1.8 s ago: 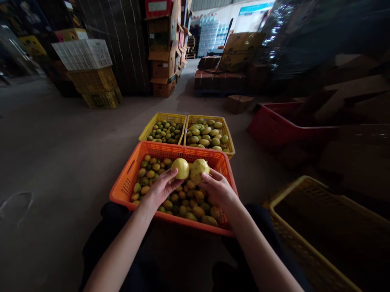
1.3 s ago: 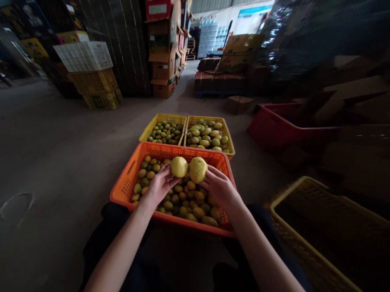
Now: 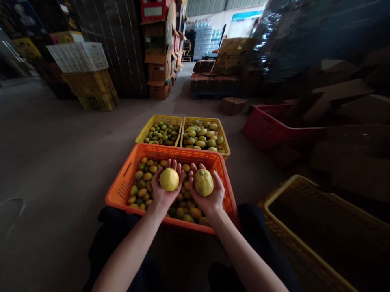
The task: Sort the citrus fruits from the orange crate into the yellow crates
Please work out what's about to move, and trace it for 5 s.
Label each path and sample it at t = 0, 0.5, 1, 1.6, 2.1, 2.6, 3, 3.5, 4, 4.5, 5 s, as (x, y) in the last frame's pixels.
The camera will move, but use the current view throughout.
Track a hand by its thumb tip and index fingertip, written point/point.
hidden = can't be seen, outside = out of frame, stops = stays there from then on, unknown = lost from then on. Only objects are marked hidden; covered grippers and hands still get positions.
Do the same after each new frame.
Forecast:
smooth yellow lemon: (169, 179) (171, 194) (170, 186) (167, 174) (169, 174) (171, 169) (164, 176) (168, 177) (170, 180) (171, 183) (173, 178)
bumpy yellow-green lemon: (203, 182) (205, 194) (201, 187) (195, 176) (196, 175) (191, 175) (198, 183) (194, 184) (198, 183) stops
left hand: (165, 169)/(168, 160) (169, 167)/(172, 182) (167, 168)/(172, 173) (161, 170)/(171, 167) (164, 171)/(176, 169) (166, 163)/(169, 154) (161, 166)/(167, 164) (165, 174)/(170, 168) (168, 167)/(173, 169) (169, 170)/(171, 168) (169, 172)/(175, 164)
right hand: (211, 170)/(203, 166) (207, 178)/(199, 182) (204, 174)/(195, 174) (200, 171)/(196, 168) (201, 168)/(193, 169) (191, 175)/(191, 163) (200, 171)/(191, 173) (193, 170)/(189, 173) (200, 169)/(194, 169) stops

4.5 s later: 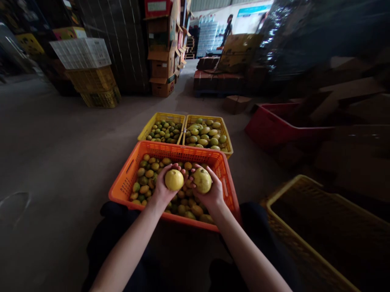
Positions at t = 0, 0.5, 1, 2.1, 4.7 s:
smooth yellow lemon: (174, 180) (176, 176) (179, 169) (171, 176) hidden
left hand: (172, 167)/(174, 165) (172, 169)/(178, 161) (170, 164)/(184, 162) (167, 165)/(170, 161) unknown
right hand: (205, 167)/(197, 165) (203, 167)/(197, 165) (207, 166)/(201, 164) (207, 168)/(201, 167) (201, 188)/(203, 189)

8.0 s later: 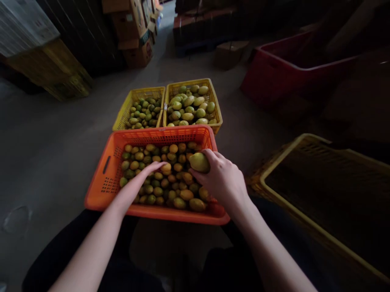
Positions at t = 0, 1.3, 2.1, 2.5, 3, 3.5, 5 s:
round bright yellow lemon: (166, 169) (110, 177) (111, 175) (115, 174) (113, 174) (119, 176) (125, 172)
oblong pale green lemon: (199, 162) (140, 170) (134, 175) (130, 178) (149, 174) hidden (157, 173)
left hand: (166, 160)/(167, 165) (103, 186)/(114, 163) (96, 175)/(110, 163) (111, 169)/(118, 165) (107, 164)/(119, 167) (114, 166)/(125, 166) (119, 166)/(128, 167)
right hand: (194, 167)/(199, 159) (138, 183)/(148, 164) (133, 182)/(138, 163) (132, 181)/(132, 172) (145, 162)/(146, 163) unknown

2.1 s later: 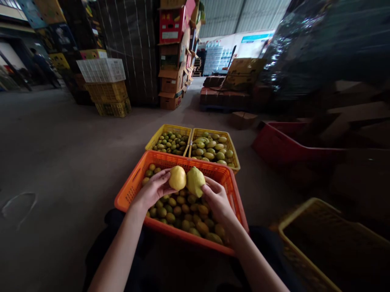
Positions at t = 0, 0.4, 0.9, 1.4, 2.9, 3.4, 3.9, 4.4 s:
round bright yellow lemon: (177, 178) (175, 179) (169, 179) (169, 182) (173, 181) (176, 174) (176, 175) (179, 174)
oblong pale green lemon: (196, 182) (192, 183) (199, 186) hidden (198, 190) (198, 178) stops
left hand: (171, 173)/(175, 169) (174, 174)/(177, 173) (166, 170)/(175, 175) (167, 173)/(176, 176) (168, 175)/(177, 178) (184, 179)/(173, 168) (184, 181)/(174, 168) (182, 177)/(177, 168)
right hand: (201, 185)/(195, 176) (196, 185)/(191, 180) (200, 176)/(196, 178) unknown

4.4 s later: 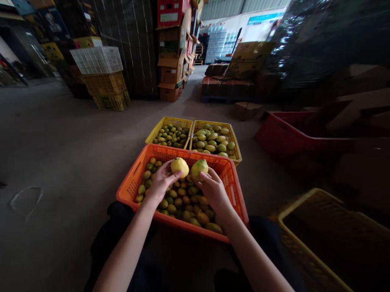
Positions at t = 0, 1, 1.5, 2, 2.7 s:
round bright yellow lemon: (179, 168) (172, 169) (171, 171) (168, 173) (168, 173)
oblong pale green lemon: (199, 170) (199, 180) (203, 180) (206, 180) (198, 179)
left hand: (182, 170)/(177, 161) (167, 161)/(177, 163) (168, 163)/(178, 166) (166, 167)/(175, 166) (166, 169)/(173, 164)
right hand: (200, 173)/(201, 167) (202, 170)/(197, 172) (208, 167)/(199, 172) (212, 168)/(202, 172) (202, 172)/(196, 171)

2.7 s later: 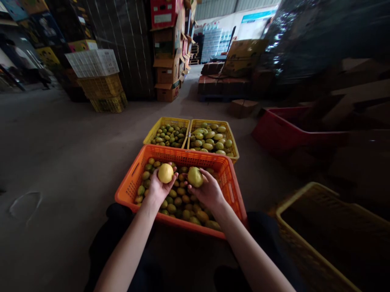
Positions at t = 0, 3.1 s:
round bright yellow lemon: (165, 173) (189, 182)
left hand: (163, 168)/(170, 163) (190, 173)/(191, 172)
right hand: (199, 170)/(192, 169) (193, 194)/(191, 195)

